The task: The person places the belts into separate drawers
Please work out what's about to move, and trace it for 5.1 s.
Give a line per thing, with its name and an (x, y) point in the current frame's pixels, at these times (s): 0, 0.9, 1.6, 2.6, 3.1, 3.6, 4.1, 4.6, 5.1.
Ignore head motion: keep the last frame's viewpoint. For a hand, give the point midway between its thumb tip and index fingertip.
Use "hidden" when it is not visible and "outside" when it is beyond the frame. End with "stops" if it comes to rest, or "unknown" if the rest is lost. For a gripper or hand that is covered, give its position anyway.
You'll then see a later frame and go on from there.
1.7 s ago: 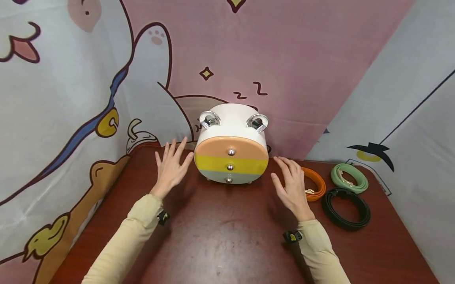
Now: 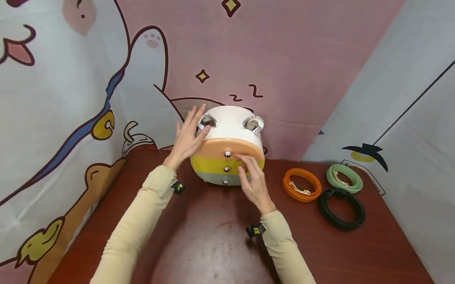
peach-orange drawer with silver knob: (227, 149) (227, 149) (227, 149) (227, 148) (227, 152) (227, 154) (226, 157) stops
right hand: (242, 162) (239, 159) (234, 157) (230, 156) (230, 159) (229, 161) (229, 165) (229, 167) (229, 170)

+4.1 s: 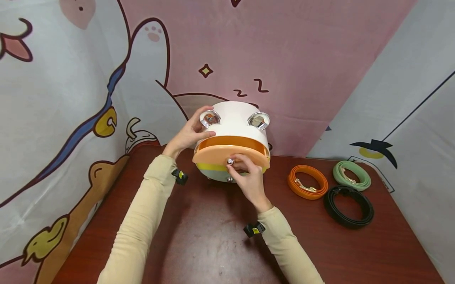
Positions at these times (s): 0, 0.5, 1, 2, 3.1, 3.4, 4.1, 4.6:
peach-orange drawer with silver knob: (231, 155) (231, 157) (231, 159) (232, 164) (232, 171) (231, 173) (231, 177) (231, 181)
right hand: (234, 163) (234, 165) (234, 169) (235, 174) (235, 183) (235, 185) (234, 190) (234, 193)

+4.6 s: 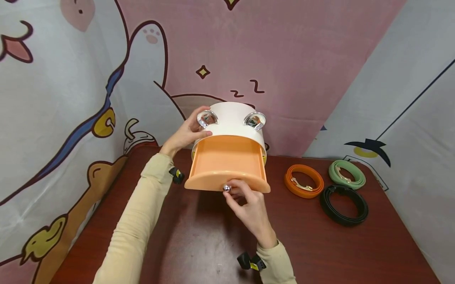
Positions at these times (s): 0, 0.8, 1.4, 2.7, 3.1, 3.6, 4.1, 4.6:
right hand: (230, 191) (229, 197) (232, 197) (274, 179) (286, 178) (299, 182) (313, 187) (330, 189)

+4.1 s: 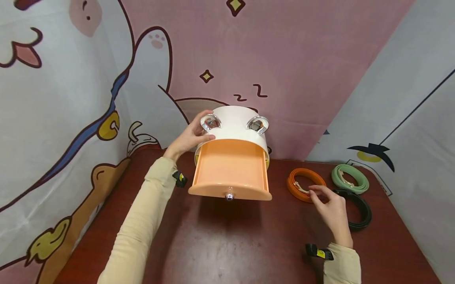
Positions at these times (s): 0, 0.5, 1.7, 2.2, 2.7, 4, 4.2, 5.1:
right hand: (316, 191) (333, 194) (328, 185) (326, 177) (324, 173) (315, 176) (315, 176) (319, 171)

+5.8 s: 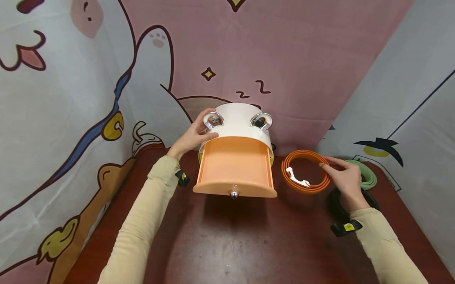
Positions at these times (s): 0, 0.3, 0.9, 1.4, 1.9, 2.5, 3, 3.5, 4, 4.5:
coiled orange belt: (306, 171) (307, 168) (303, 165) (299, 165) (299, 163) (280, 159) (264, 161) (252, 159) (243, 158) (238, 161)
right hand: (328, 161) (329, 157) (325, 153) (321, 152) (321, 148) (302, 145) (284, 147) (273, 149) (265, 149) (258, 151)

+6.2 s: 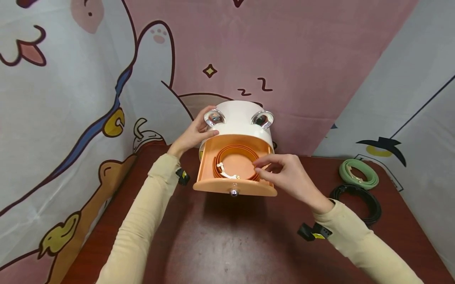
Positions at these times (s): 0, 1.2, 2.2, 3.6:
peach-orange drawer with silver knob: (235, 185) (235, 185) (234, 184) (236, 163)
right hand: (260, 170) (243, 193) (239, 196) (242, 173)

